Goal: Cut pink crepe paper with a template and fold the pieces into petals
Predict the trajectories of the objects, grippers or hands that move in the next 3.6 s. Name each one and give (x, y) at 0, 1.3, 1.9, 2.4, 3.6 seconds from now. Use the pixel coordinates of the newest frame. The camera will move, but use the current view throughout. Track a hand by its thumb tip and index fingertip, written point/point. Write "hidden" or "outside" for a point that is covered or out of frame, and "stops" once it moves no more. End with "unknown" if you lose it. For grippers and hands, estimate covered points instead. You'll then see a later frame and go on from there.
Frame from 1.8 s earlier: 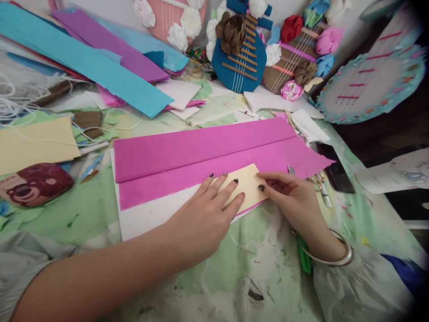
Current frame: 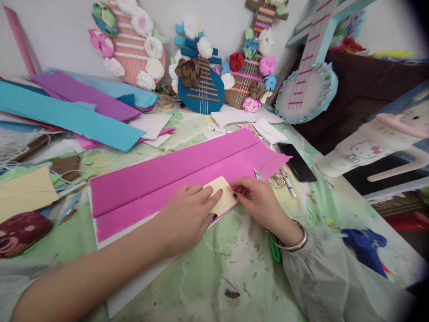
green utility knife: (275, 249) (284, 183) (260, 186) (251, 184) (251, 187)
left hand: (214, 212)/(223, 196) (230, 213)/(225, 191) (229, 212)/(227, 193) (227, 213)/(228, 192) (229, 208)/(228, 193)
right hand: (238, 194)/(228, 188) (289, 157)/(281, 163) (264, 169)/(256, 166) (251, 180)/(250, 165) (246, 200)/(246, 169)

